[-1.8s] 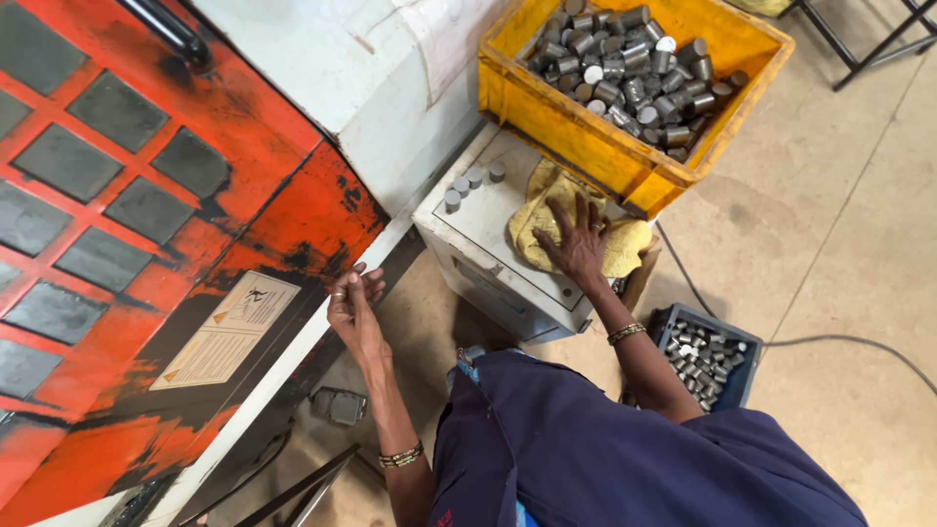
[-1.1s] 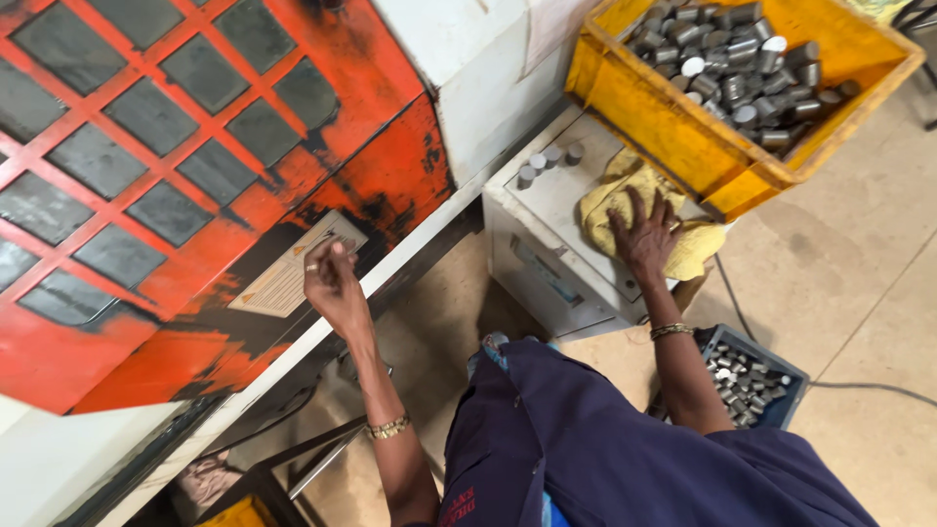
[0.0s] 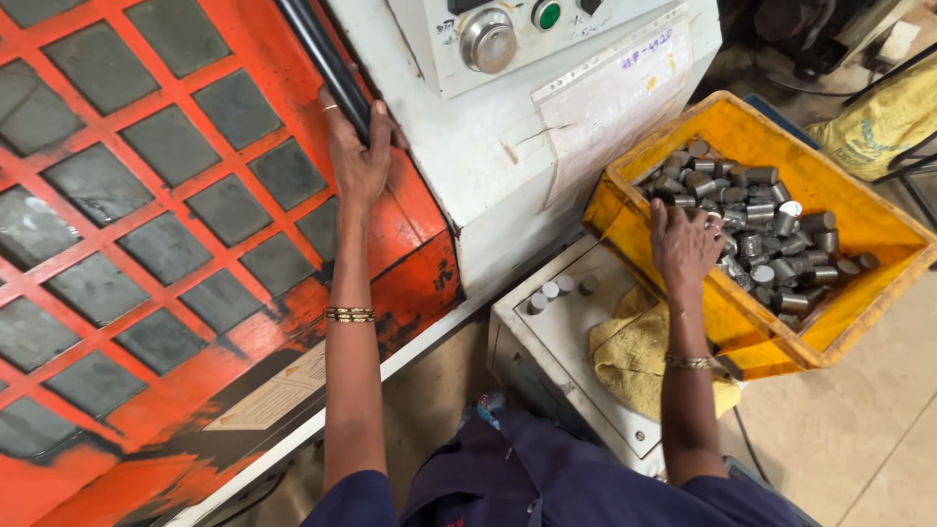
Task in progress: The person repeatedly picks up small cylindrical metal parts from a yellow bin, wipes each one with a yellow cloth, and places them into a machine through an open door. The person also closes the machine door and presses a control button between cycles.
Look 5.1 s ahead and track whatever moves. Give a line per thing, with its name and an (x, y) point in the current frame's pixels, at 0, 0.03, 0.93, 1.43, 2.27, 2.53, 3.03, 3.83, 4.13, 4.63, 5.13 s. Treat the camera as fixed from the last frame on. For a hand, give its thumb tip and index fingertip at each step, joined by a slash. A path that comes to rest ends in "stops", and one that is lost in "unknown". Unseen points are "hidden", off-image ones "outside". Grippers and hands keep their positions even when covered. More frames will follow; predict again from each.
left hand: (378, 102)/(346, 65) (377, 102)/(343, 65) (374, 108)/(334, 84) (379, 109)/(326, 80) (382, 106)/(319, 76) (383, 103)/(330, 78) (383, 108)/(334, 80) stops

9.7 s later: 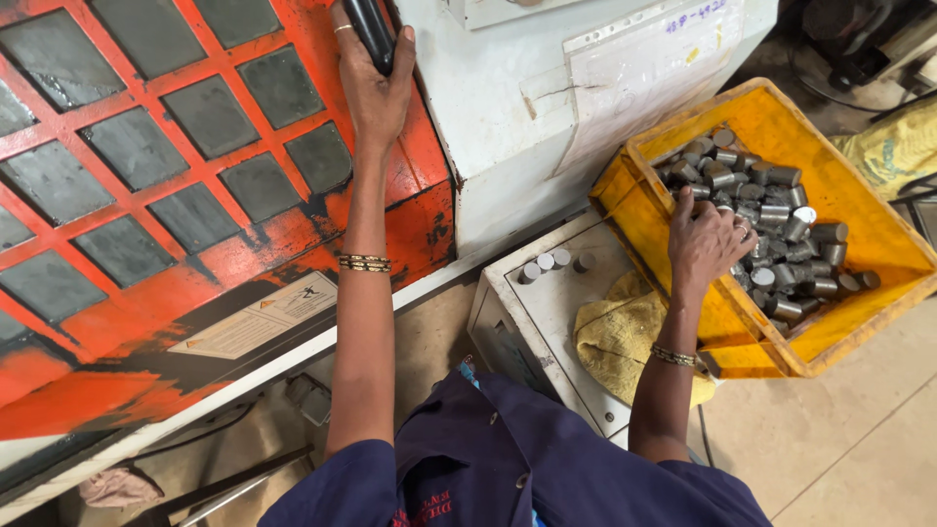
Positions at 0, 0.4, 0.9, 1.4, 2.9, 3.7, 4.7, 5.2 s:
orange sliding machine door with black handle: (199, 187) (184, 184) (108, 199) outside outside outside hidden hidden
shiny machined metal cylinder: hidden hidden hidden hidden outside (16, 130) (386, 259) (518, 306)
dull grey metal cylinder: (529, 272) (529, 272) (529, 272) (529, 272) (529, 272) (529, 272) (506, 273) (409, 274)
left hand: (409, 32)/outside (405, 30)/outside (351, 44)/(321, 20) (150, 96)/(139, 97) outside outside unknown
right hand: (686, 190)/(697, 210) (683, 186)/(692, 209) (674, 188)/(690, 211) (682, 200)/(701, 225) outside/(8, 70) (12, 145)/(16, 131) (478, 281)/(501, 269) (383, 284)/(395, 271)

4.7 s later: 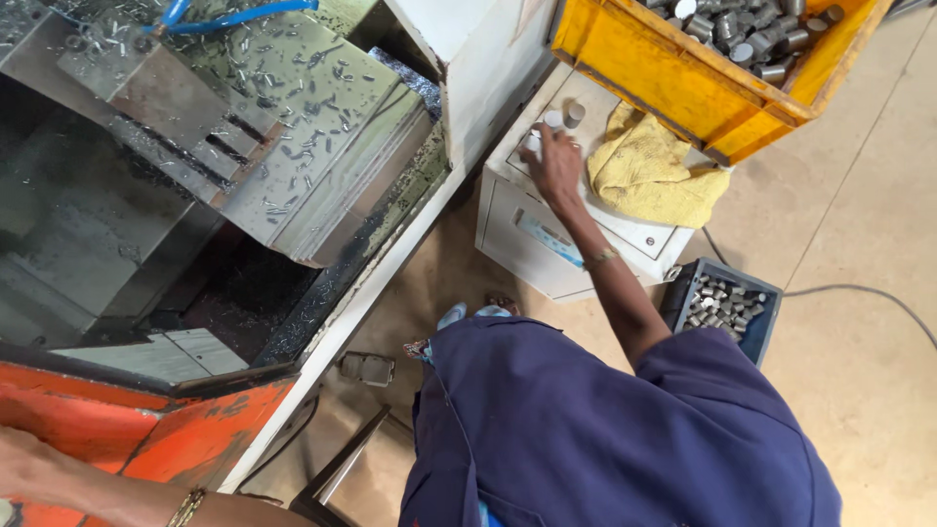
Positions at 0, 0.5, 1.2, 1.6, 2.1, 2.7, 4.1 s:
shiny machined metal cylinder: (431, 168) (566, 163) (566, 163) hidden hidden hidden hidden
dull grey metal cylinder: (531, 145) (448, 183) (27, 186) outside outside outside outside
right hand: (521, 154)/(540, 131) (446, 188)/(447, 173) (6, 186)/(6, 180) outside outside outside outside

